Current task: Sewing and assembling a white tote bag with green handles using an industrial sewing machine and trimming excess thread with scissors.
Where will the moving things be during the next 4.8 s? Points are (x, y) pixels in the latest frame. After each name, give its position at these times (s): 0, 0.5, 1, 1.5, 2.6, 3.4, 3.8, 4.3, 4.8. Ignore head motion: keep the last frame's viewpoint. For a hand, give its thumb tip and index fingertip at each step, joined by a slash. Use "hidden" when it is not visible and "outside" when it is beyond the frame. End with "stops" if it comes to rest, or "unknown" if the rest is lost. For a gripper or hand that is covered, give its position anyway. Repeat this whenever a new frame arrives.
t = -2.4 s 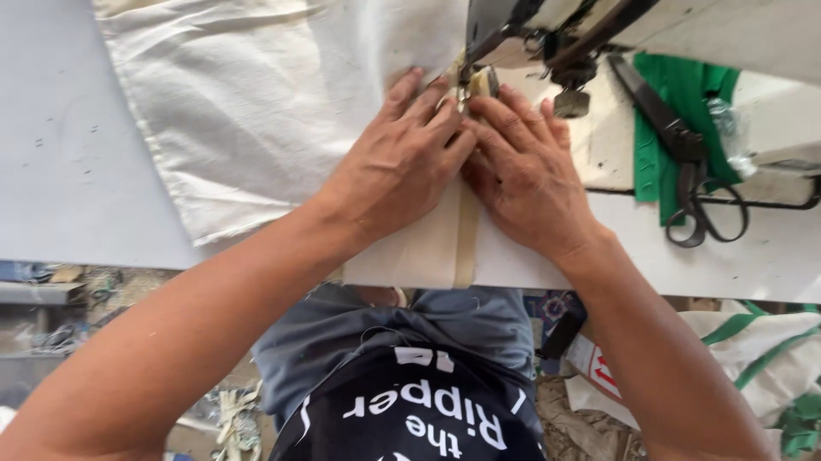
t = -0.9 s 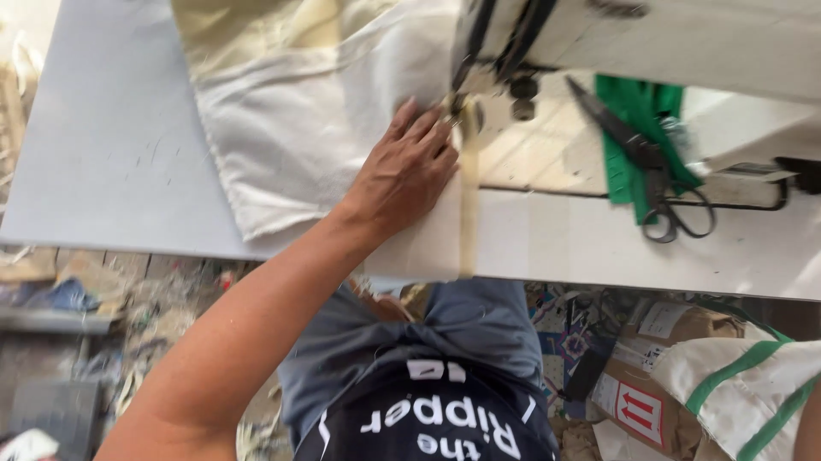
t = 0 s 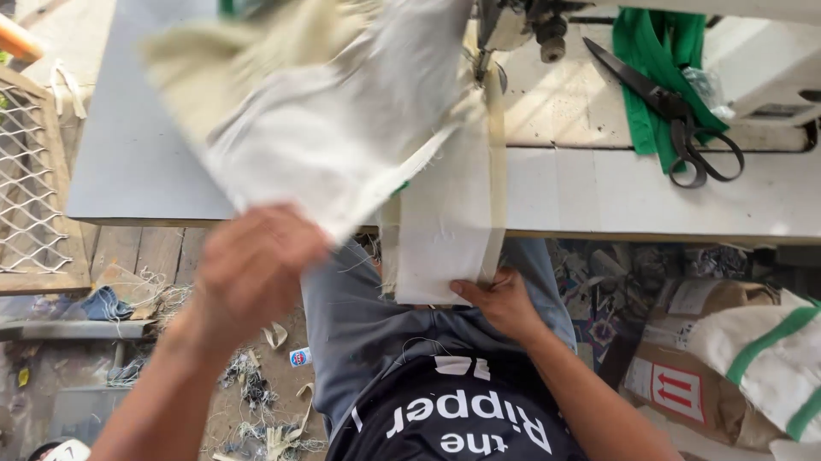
cream and white tote bag with green handles: (333, 102) (334, 184) (330, 201) (333, 194) (335, 203) (332, 207) (333, 209) (335, 202) (338, 184)
left hand: (333, 254)/(341, 249) (441, 319)/(450, 314) (426, 302)/(433, 298) (447, 335)/(460, 329) (456, 340)/(470, 331) (437, 350)/(418, 349) (442, 349)/(425, 333) (432, 343)/(426, 323) (386, 362)/(373, 345)
right hand: (447, 285)/(455, 289) (436, 333)/(442, 324) (453, 327)/(447, 315) (448, 336)/(445, 341) (466, 351)/(475, 374) (475, 333)/(475, 351) (473, 334)/(473, 347) (510, 315)/(521, 287) (480, 327)/(463, 318)

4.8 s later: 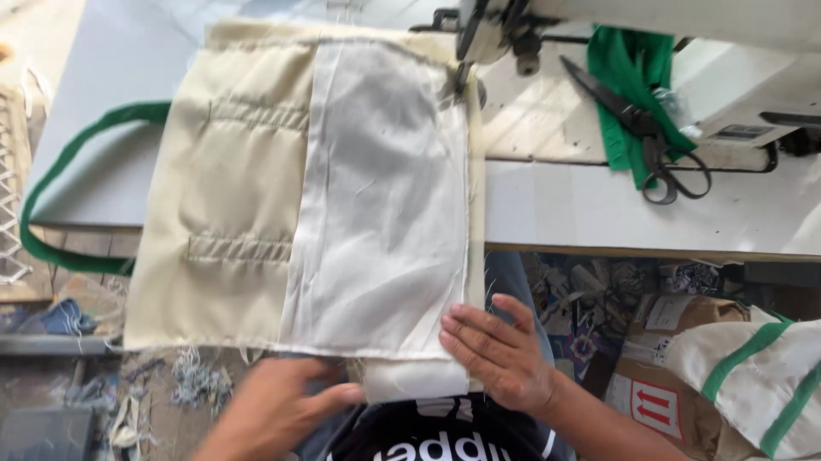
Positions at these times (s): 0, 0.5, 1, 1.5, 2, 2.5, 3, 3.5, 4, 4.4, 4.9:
cream and white tote bag with green handles: (312, 195) (312, 196) (316, 197) (315, 181) (323, 122) (321, 107) (326, 79) (322, 73) (323, 52) (320, 63) (318, 55)
left hand: (359, 381)/(347, 363) (288, 213)/(284, 171) (451, 214)/(465, 203) (433, 229)/(463, 212) (438, 149)/(464, 141) (441, 199)/(459, 176) (442, 134)/(457, 121) (436, 131)/(450, 127) (442, 114)/(429, 120) (445, 139)/(432, 154) (372, 208)/(369, 199)
right hand: (456, 344)/(439, 334) (461, 341)/(441, 334) (474, 350)/(452, 334) (472, 327)/(446, 314) (467, 241)/(447, 230) (469, 230)/(447, 217) (477, 175)/(447, 154) (474, 159)/(453, 156) (474, 132)/(449, 124) (479, 166)/(447, 160) (460, 205)/(441, 206)

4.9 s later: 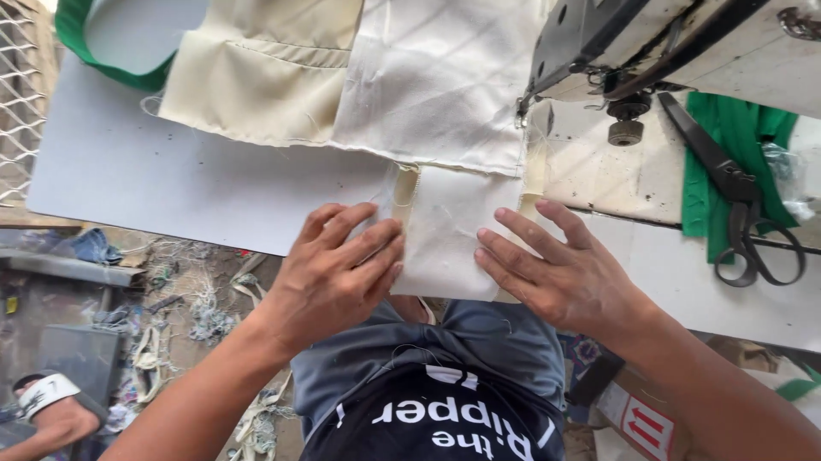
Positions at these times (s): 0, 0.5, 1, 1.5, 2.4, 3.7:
cream and white tote bag with green handles: (359, 64) (363, 58) (370, 61) (364, 64) (360, 65) (402, 102)
left hand: (401, 256)/(399, 243) (412, 233)/(416, 224) (492, 165)/(488, 179) (492, 204)/(493, 192) (480, 188)/(487, 186) (480, 156)/(506, 133)
right hand: (500, 260)/(478, 257) (502, 273)/(482, 257) (505, 273)/(478, 255) (530, 275)/(491, 256) (490, 264)/(502, 221) (481, 230)/(497, 178)

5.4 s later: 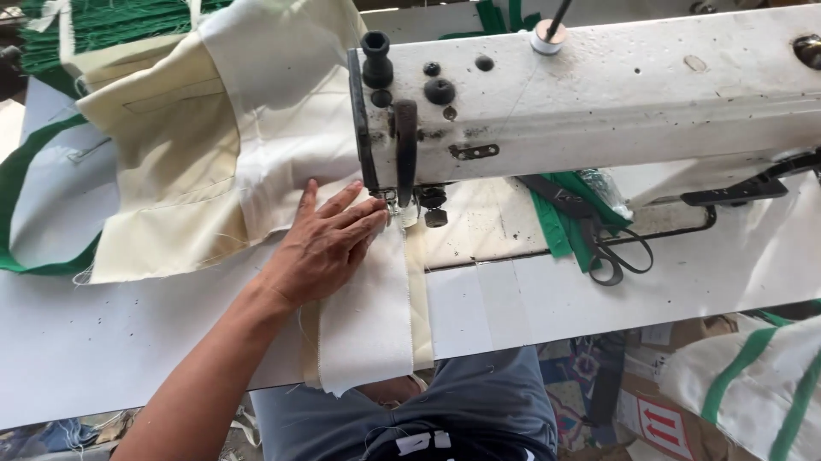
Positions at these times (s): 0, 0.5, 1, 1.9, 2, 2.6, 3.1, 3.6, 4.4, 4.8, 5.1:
cream and white tote bag with green handles: (250, 147) (252, 150) (225, 166) (222, 136) (228, 132) (244, 157) (256, 185) (251, 196) (272, 248) (270, 245) (280, 244)
left hand: (367, 236)/(390, 215) (370, 237)/(393, 216) (322, 234)/(341, 200) (295, 187)/(297, 184) (298, 197)/(296, 199) (341, 246)/(347, 246) (399, 256)/(383, 259) (403, 266)/(393, 253) (395, 263)/(387, 275) (386, 275)/(374, 287) (393, 284)/(384, 293)

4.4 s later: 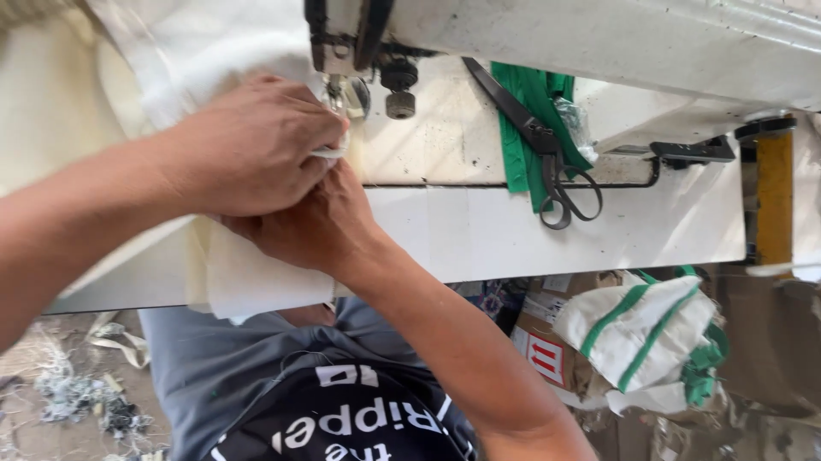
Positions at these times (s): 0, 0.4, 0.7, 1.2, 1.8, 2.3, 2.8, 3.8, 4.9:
cream and white tote bag with green handles: (148, 96) (143, 89) (161, 93) (173, 120) (138, 91) (112, 70) (123, 79) (111, 248) (105, 250)
left hand: (327, 152)/(316, 169) (314, 166)/(297, 179) (322, 179)/(309, 190) (335, 179)/(309, 207) (342, 151)/(324, 171) (336, 168)/(314, 161) (64, 318)/(99, 231) (283, 405)/(301, 403) (289, 413)/(295, 410)
right hand: (223, 200)/(244, 123) (221, 219)/(244, 151) (221, 253)/(245, 167) (231, 226)/(246, 169) (238, 198)/(232, 149) (246, 233)/(233, 149) (338, 311)/(354, 252) (302, 394)/(310, 380) (302, 403)/(306, 390)

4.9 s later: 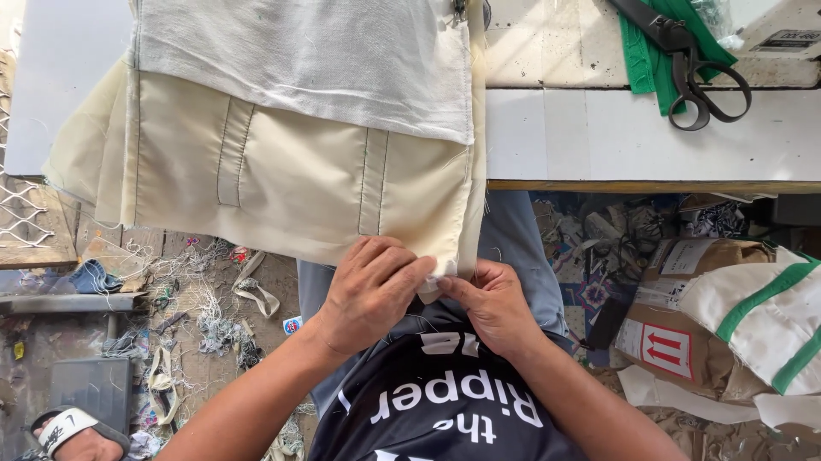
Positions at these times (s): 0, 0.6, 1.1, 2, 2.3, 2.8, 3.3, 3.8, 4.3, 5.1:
cream and white tote bag with green handles: (301, 113) (309, 106) (316, 113) (309, 119) (305, 119) (306, 109) (315, 97) (319, 92) (309, 90) (307, 110)
left hand: (427, 263)/(430, 266) (433, 283)/(436, 273) (438, 280)/(441, 274) (437, 299)/(442, 290) (436, 294)/(439, 282) (442, 293)/(442, 277) (420, 123)/(401, 149) (432, 113)/(426, 132) (432, 131)/(457, 120) (143, 105)/(131, 116)
right hand: (429, 281)/(431, 273) (454, 292)/(445, 284) (446, 294)/(437, 295) (471, 331)/(447, 304) (462, 346)/(435, 299) (448, 277)/(443, 269) (460, 266)/(449, 264) (467, 276)/(448, 265) (468, 281)/(443, 266) (459, 277)/(438, 266)

